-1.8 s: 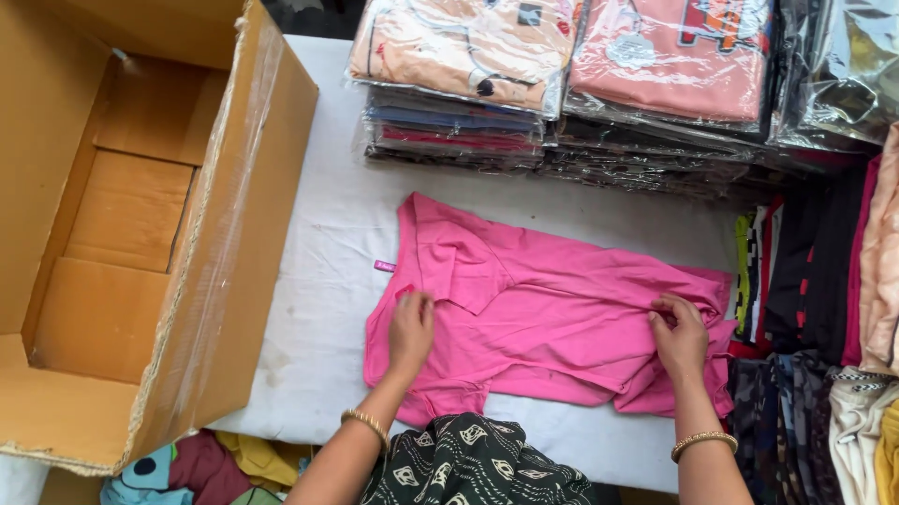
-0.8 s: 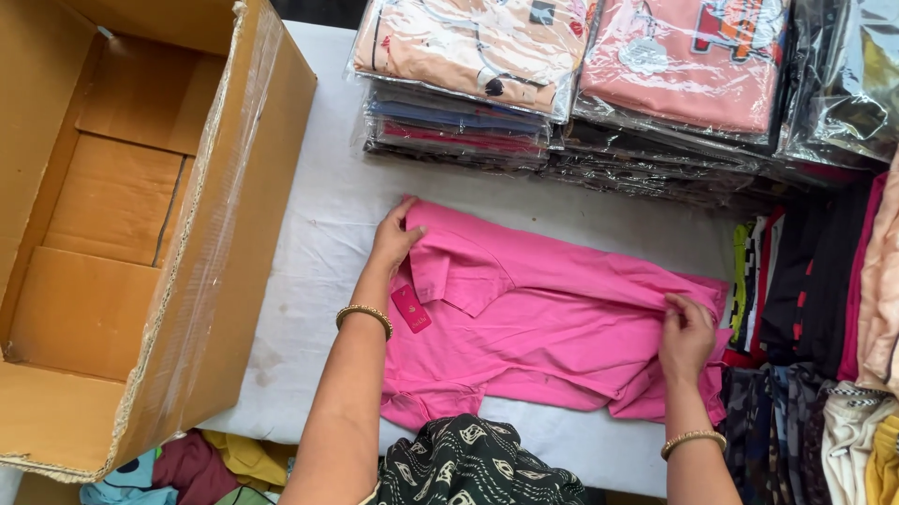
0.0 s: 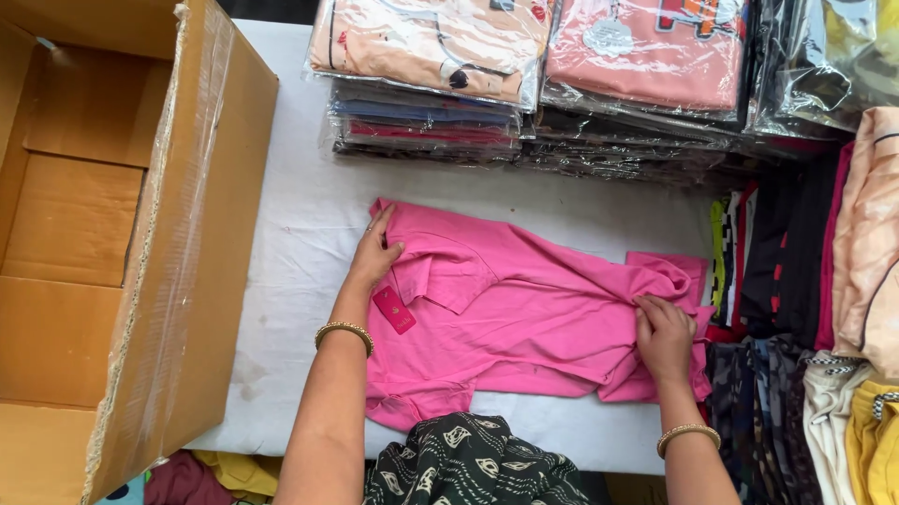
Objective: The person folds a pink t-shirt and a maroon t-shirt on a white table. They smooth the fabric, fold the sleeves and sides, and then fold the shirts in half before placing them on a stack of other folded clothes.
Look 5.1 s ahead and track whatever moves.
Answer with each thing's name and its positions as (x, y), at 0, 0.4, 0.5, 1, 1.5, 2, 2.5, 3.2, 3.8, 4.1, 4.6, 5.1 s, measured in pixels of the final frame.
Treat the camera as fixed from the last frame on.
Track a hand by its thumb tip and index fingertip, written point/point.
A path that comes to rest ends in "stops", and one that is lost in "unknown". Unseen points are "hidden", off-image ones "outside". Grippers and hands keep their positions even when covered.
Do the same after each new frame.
pink t-shirt: (531, 316) (525, 311) (525, 312) (526, 310) (528, 310) (530, 307) (533, 306) (524, 320) (509, 325) (509, 319) (520, 321) (523, 323)
left hand: (404, 246)/(393, 202) (405, 245)/(395, 202) (405, 244)/(393, 203) (403, 246)/(393, 203) (406, 246)/(391, 202) (397, 235)/(394, 203) (421, 223)/(405, 190) (402, 323)/(409, 306) (353, 406)/(363, 382) (372, 389)/(364, 374) (379, 410)/(372, 388) (366, 408)/(375, 416)
right hand: (641, 308)/(640, 296) (661, 270)/(666, 265) (673, 262)/(677, 263) (670, 262)/(673, 262) (662, 239)/(664, 233) (575, 274)/(595, 245) (600, 262)/(622, 236) (526, 348)/(532, 331) (443, 298)/(444, 288) (438, 321)/(429, 297) (530, 389)/(524, 373) (576, 388)/(576, 376)

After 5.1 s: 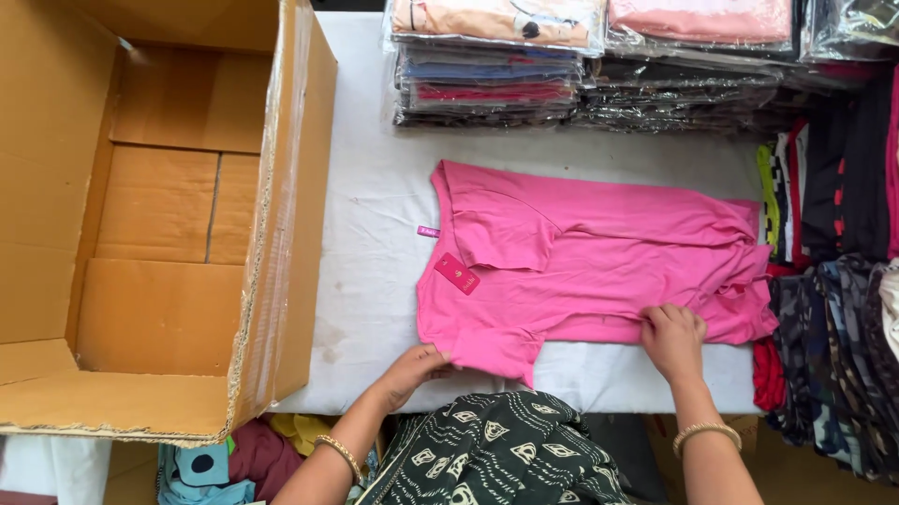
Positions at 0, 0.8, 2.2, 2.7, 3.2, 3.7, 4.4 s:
pink t-shirt: (593, 264) (599, 243) (569, 243) (561, 245) (569, 239) (589, 238) (597, 245)
left hand: (449, 355)/(456, 364) (427, 272)/(433, 261) (439, 304)/(425, 270) (432, 300)/(427, 267) (446, 306)/(450, 283) (430, 294)/(442, 290) (432, 301)/(444, 297)
right hand: (647, 324)/(645, 313) (648, 287)/(651, 280) (503, 227)/(502, 215) (507, 212)/(502, 200) (608, 246)/(606, 235) (659, 310)/(668, 294) (651, 287)/(658, 279)

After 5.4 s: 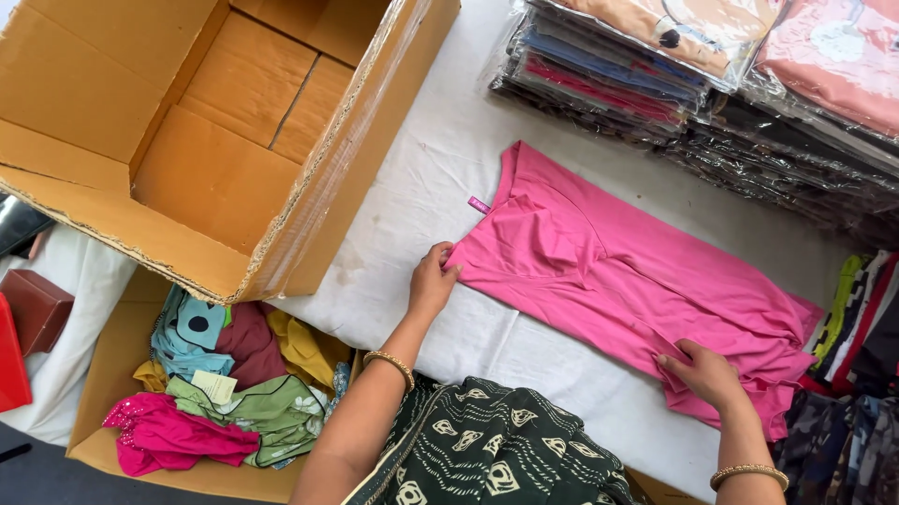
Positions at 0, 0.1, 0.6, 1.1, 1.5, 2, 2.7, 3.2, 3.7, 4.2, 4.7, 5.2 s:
pink t-shirt: (628, 281) (629, 282) (632, 286) (628, 291) (627, 287) (627, 286) (597, 267) (590, 266) (587, 265) (586, 267) (590, 266) (585, 273)
left hand: (457, 265)/(449, 245) (456, 265)/(446, 248) (514, 243)/(525, 230) (545, 247)/(558, 236) (525, 229)/(513, 196) (523, 212)/(514, 203) (414, 169)/(401, 159) (407, 234)/(393, 231) (373, 251)/(364, 239) (397, 240)/(410, 258) (384, 231)/(369, 236) (376, 256)/(361, 259)
right hand: (658, 359)/(678, 351) (661, 360)/(681, 352) (659, 363)/(675, 352) (653, 368)/(668, 357) (652, 364)/(667, 351) (655, 361)/(669, 351) (590, 316)/(603, 311) (590, 315)/(605, 305) (597, 317)/(607, 309) (586, 330)/(592, 316) (613, 329)/(614, 319) (583, 348)/(579, 325)

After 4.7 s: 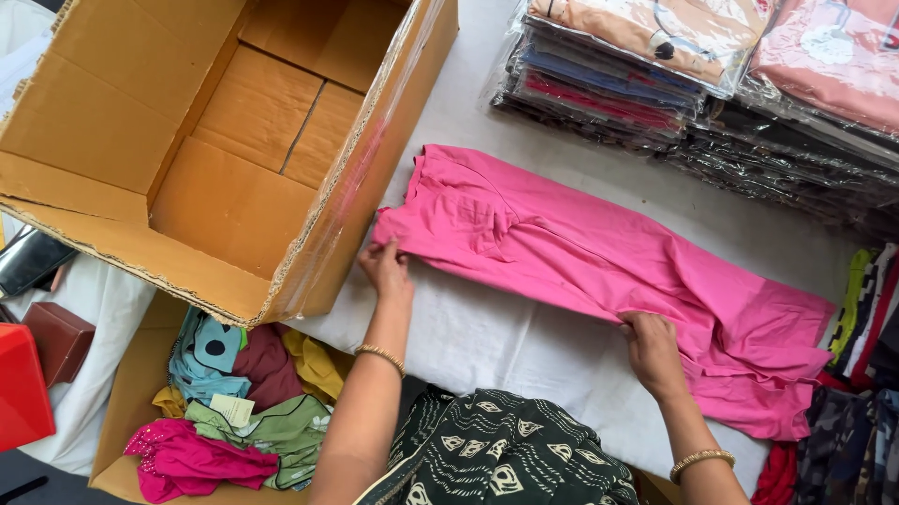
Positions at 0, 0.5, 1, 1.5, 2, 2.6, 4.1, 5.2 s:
left hand: (393, 238)/(378, 243) (386, 263)/(371, 266) (455, 253)/(444, 227) (425, 145)/(425, 137) (426, 229)/(430, 217) (420, 143)/(425, 135) (487, 251)/(480, 217) (542, 314)/(554, 284)
right hand: (623, 328)/(623, 318) (593, 348)/(588, 325) (584, 339)/(590, 328) (579, 336)/(592, 324) (578, 335)/(591, 322) (576, 334)/(590, 322) (753, 390)/(809, 392) (758, 391)/(768, 377)

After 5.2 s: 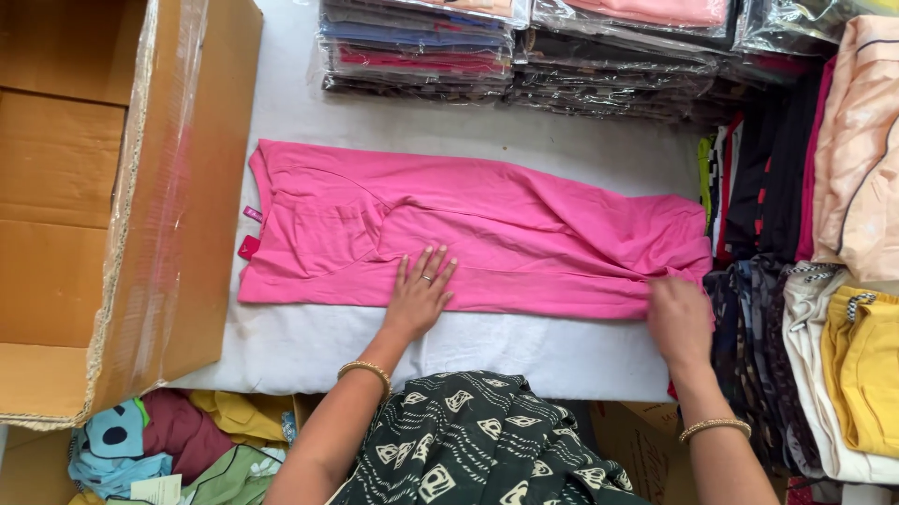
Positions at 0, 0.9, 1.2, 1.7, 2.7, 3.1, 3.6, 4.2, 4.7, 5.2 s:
pink t-shirt: (475, 236) (485, 234) (478, 232) (477, 233) (470, 231) (468, 230) (475, 232) (463, 227) (452, 232) (419, 235)
left hand: (450, 289)/(452, 256) (481, 281)/(488, 253) (484, 286)/(491, 254) (466, 237)/(462, 202) (426, 205)/(414, 174) (426, 206)/(414, 174) (428, 206)/(417, 174) (600, 312)/(633, 295) (647, 320)/(661, 293) (465, 280)/(463, 267)
right hand: (656, 298)/(661, 283) (602, 277)/(611, 266) (653, 300)/(676, 273) (660, 224)/(657, 217) (701, 179)/(704, 177) (692, 175)/(698, 165) (672, 222)/(670, 200) (682, 210)/(697, 180) (661, 205)/(676, 191) (599, 177)/(600, 168)

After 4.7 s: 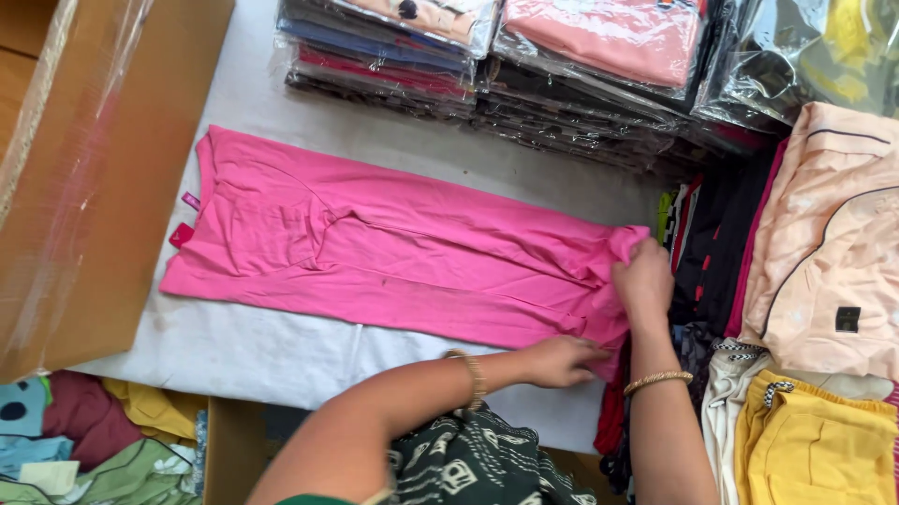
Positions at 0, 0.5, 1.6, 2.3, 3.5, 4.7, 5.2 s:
pink t-shirt: (407, 252) (368, 251) (387, 252) (388, 248) (376, 241) (383, 243) (392, 245)
left hand: (582, 377)/(602, 351) (406, 306)/(408, 291) (462, 228)/(459, 215) (473, 222)/(469, 220) (419, 285)/(412, 257) (514, 367)/(545, 330) (460, 197)/(460, 177)
right hand: (617, 264)/(634, 253) (556, 228)/(560, 218) (548, 295)/(551, 282) (472, 329)/(458, 294) (511, 318)/(523, 298) (565, 190)/(562, 181) (563, 203)/(562, 189)

